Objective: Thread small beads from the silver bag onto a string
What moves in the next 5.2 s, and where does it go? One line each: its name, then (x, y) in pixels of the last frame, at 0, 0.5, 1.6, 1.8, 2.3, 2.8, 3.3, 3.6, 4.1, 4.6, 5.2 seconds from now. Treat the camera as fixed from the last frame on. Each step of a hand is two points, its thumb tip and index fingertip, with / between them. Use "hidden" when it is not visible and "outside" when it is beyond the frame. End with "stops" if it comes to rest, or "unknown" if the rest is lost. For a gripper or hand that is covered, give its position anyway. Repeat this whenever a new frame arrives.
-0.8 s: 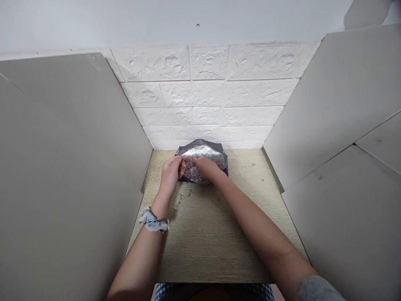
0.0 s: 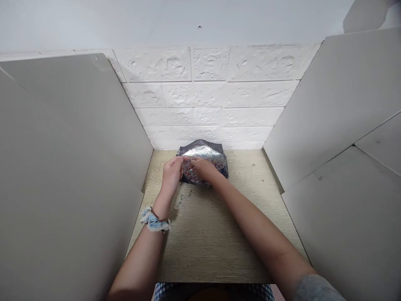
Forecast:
left hand: (184, 159)/(188, 161) (184, 159)/(188, 160) (185, 159)/(190, 160) (186, 159)/(190, 160) (191, 161)/(195, 164) (193, 162)/(196, 167) (192, 162)/(193, 167) (192, 162)/(193, 168) (192, 162)/(191, 169) stops
right hand: (195, 168)/(192, 169) (197, 170)/(194, 173) (199, 170)/(196, 173) (199, 169)/(197, 173) (192, 154)/(191, 156) (192, 157)/(190, 158) (192, 159)/(189, 158) stops

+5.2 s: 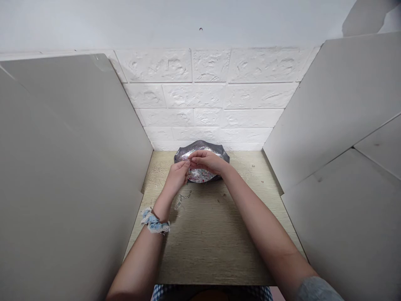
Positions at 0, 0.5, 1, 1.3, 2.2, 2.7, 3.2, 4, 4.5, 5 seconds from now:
left hand: (192, 161)/(189, 170) (190, 161)/(191, 168) (191, 162)/(187, 170) (191, 161)/(190, 169) (191, 162)/(188, 172) (191, 161)/(193, 166) (189, 158)/(189, 167) (183, 156)/(187, 159) (182, 156)/(186, 165) (181, 155)/(186, 167)

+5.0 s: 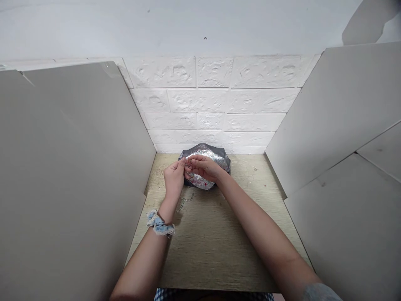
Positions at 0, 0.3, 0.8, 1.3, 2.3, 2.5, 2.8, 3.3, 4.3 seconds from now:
thin beading string with needle and beads: (187, 160) (186, 161) (186, 161) (186, 161) (186, 160) (186, 160) (187, 160) (196, 161) (255, 139)
left hand: (185, 158)/(189, 169) (186, 159)/(189, 169) (186, 159)/(189, 170) (187, 159)/(190, 169) (186, 159)/(190, 170) (185, 159)/(189, 169) (186, 159)/(189, 169) (195, 164)/(198, 167) (200, 170)/(201, 176)
right hand: (192, 162)/(188, 161) (192, 161)/(188, 161) (192, 162)/(187, 162) (191, 163)/(187, 162) (190, 163)/(186, 162) (188, 164)/(185, 163) (187, 161)/(187, 160) (196, 149)/(199, 154) (297, 104)/(273, 116)

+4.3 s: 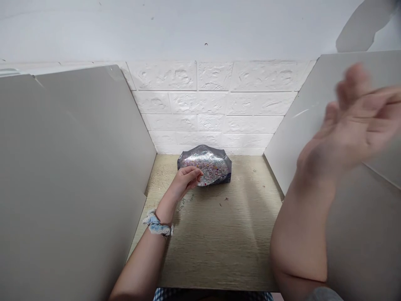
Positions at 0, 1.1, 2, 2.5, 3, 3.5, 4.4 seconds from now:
thin beading string with needle and beads: (254, 140) (198, 164) (229, 156) (251, 151) (248, 146) (204, 170) (224, 161)
right hand: (292, 108)/(270, 119) (200, 145)/(199, 153) (283, 103)/(268, 122) outside/(381, 107) (376, 94)/(335, 105) (200, 159)/(192, 146) (241, 132)/(238, 139)

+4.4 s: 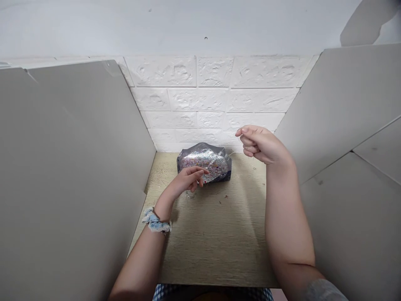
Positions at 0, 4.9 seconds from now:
thin beading string with needle and beads: (224, 159) (212, 146)
left hand: (205, 171)/(208, 175) (185, 162)/(187, 171)
right hand: (242, 129)/(238, 136) (227, 115)/(260, 74)

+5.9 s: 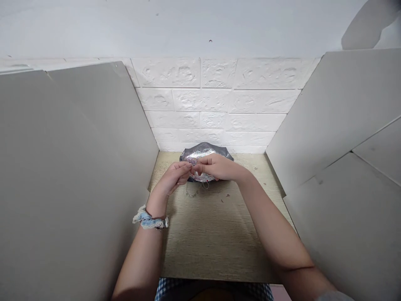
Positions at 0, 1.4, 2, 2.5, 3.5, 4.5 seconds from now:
thin beading string with needle and beads: (194, 173) (258, 169) (246, 170) (220, 180) (213, 176) (225, 173)
left hand: (192, 165)/(191, 174) (193, 181)/(192, 187) (193, 184)/(195, 188) unknown
right hand: (194, 168)/(200, 176) (312, 106)/(295, 127) (308, 113)/(289, 132) (251, 145)/(252, 154) (214, 171)/(224, 180) (257, 136)/(245, 136)

